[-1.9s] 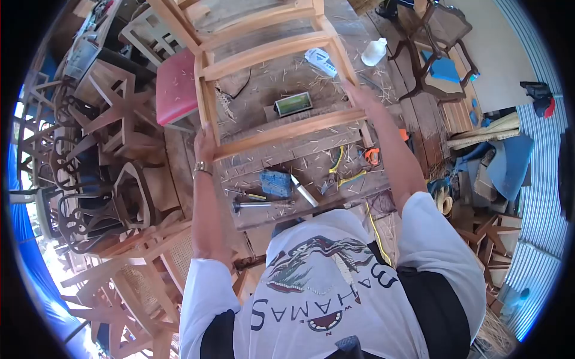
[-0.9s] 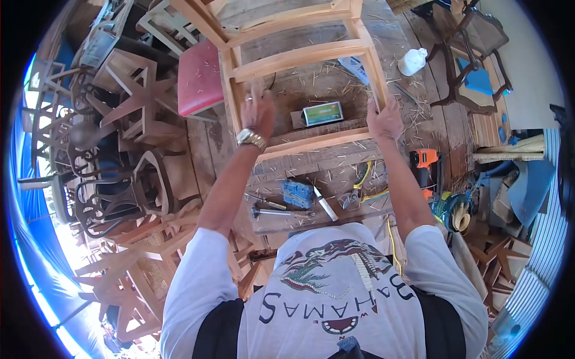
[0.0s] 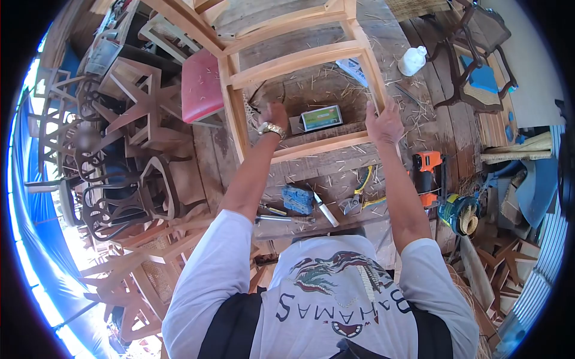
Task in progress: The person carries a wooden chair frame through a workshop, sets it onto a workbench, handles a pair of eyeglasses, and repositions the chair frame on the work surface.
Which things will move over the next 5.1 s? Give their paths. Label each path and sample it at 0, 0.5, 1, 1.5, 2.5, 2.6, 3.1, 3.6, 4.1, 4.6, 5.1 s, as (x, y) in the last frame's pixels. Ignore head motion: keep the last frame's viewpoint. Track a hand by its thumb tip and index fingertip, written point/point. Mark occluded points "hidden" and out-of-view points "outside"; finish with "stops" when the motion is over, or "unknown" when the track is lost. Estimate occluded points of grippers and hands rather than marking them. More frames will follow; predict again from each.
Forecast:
black-framed eyeglasses: (261, 101) (239, 183) (235, 263) (232, 258) (292, 320) (288, 320) (253, 300) (197, 171) (210, 126) (213, 123) (214, 123)
left hand: (279, 110)/(277, 109) (229, 184)/(229, 183) (233, 272)/(233, 273) (234, 277)/(234, 275) (275, 321)/(287, 318) (278, 320)/(292, 317) (253, 299)/(269, 292) (192, 171)/(203, 170) (236, 127)/(233, 135) (238, 126)/(239, 139) (238, 127)/(238, 136)
right hand: (371, 104)/(390, 98) (369, 105)/(390, 98) (368, 274)/(370, 271) (349, 297)/(349, 287) outside outside outside (407, 178)/(410, 168) (375, 106)/(386, 105) (374, 107)/(390, 104) (375, 106)/(391, 105)

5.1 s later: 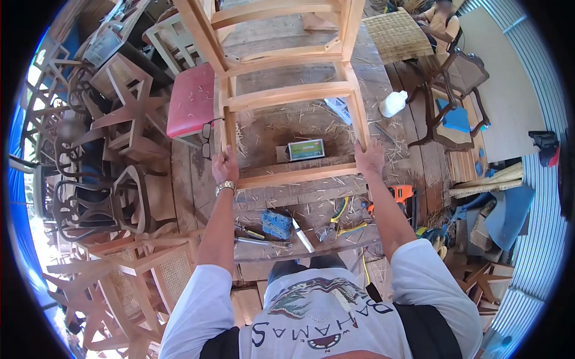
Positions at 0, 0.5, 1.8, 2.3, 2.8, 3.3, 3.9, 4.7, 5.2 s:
light wooden chair frame: (289, 93) (288, 94) (279, 92) (279, 92) (278, 98) (275, 103) (279, 102) (280, 102) (283, 89)
black-framed eyeglasses: (207, 140) (206, 143) (209, 143) (203, 144) (203, 152) (199, 150) (197, 150) (201, 144) (207, 131)
left hand: (230, 147)/(227, 156) (230, 149)/(227, 155) (221, 145)/(215, 155) (219, 144)/(211, 157) (216, 149)/(209, 158) (214, 150)/(210, 161) (217, 145)/(210, 160) (217, 142)/(212, 155) (221, 130)/(211, 142)
right hand: (357, 142)/(371, 142) (356, 143)/(369, 142) (343, 145)/(358, 141) (343, 147)/(359, 142) (343, 158)/(357, 151) (343, 155)/(362, 151) (343, 149)/(358, 150) (344, 147)/(354, 144) (341, 141)/(355, 139)

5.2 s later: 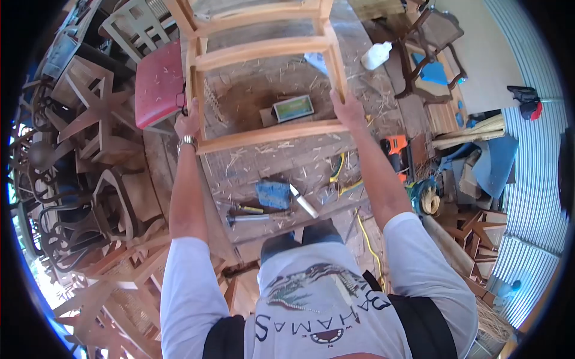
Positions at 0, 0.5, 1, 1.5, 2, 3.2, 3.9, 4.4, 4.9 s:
black-framed eyeglasses: (181, 107) (182, 106) (182, 104) (183, 96) (183, 94) (177, 111) (184, 107) stops
left hand: (196, 101)/(187, 119) (198, 98)/(187, 118) (197, 96)/(188, 118) (202, 90)/(189, 111) (199, 88)/(189, 111) (201, 100)/(191, 122) stops
right hand: (332, 94)/(345, 91) (339, 92)/(349, 93) (332, 96)/(347, 95) (336, 87)/(349, 90) (336, 83)/(348, 90) (339, 99)/(350, 97) (343, 91)/(355, 99) (347, 91)/(354, 97) (342, 92)/(355, 93)

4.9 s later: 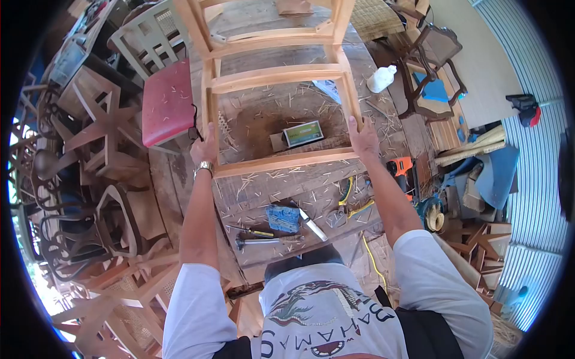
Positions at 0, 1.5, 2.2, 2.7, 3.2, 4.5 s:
black-framed eyeglasses: (193, 130) (196, 132) (198, 129) (197, 128) (196, 130) (179, 141)
left hand: (214, 124)/(203, 143) (213, 123)/(201, 143) (214, 124)/(204, 145) (213, 124)/(203, 146) (213, 124)/(203, 144) (194, 144)/(190, 152)

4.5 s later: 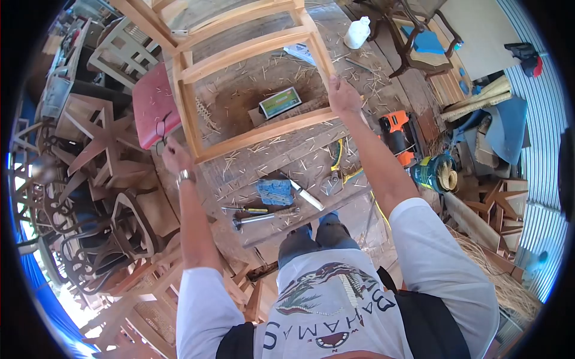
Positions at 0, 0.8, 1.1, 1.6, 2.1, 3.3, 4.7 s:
black-framed eyeglasses: (161, 136) hidden hidden (261, 272) (268, 276) (405, 294) (379, 358)
left hand: (174, 135)/(174, 145) (277, 287)/(285, 289) (271, 276)/(279, 278) (261, 279)/(257, 281) (268, 297)/(262, 293) (373, 318)/(367, 320) outside
right hand: (333, 76)/(339, 85) (383, 204)/(386, 194) (392, 267)/(394, 259) (393, 263)/(396, 256) (383, 203)/(383, 188) (428, 235)/(438, 213) (440, 319)/(446, 310)

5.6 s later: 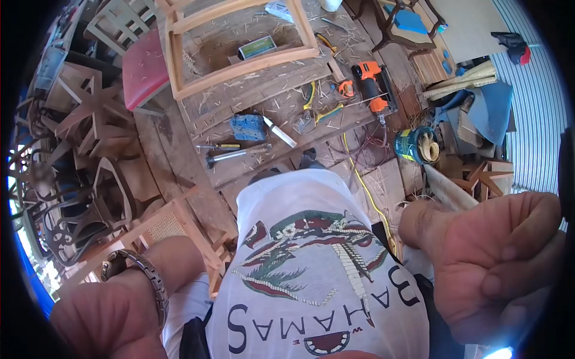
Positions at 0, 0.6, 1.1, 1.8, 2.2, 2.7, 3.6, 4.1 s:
light wooden chair frame: (220, 9) (220, 9) (220, 9) (228, 15) (234, 1) outside (219, 9) (225, 8)
right hand: (513, 311)/(490, 304) (365, 37)/(361, 41) (323, 105)/(328, 106) (314, 25)/(321, 21) (305, 17)/(311, 11) (305, 6)/(308, 2) (299, 18)/(299, 22) (309, 20)/(308, 27)

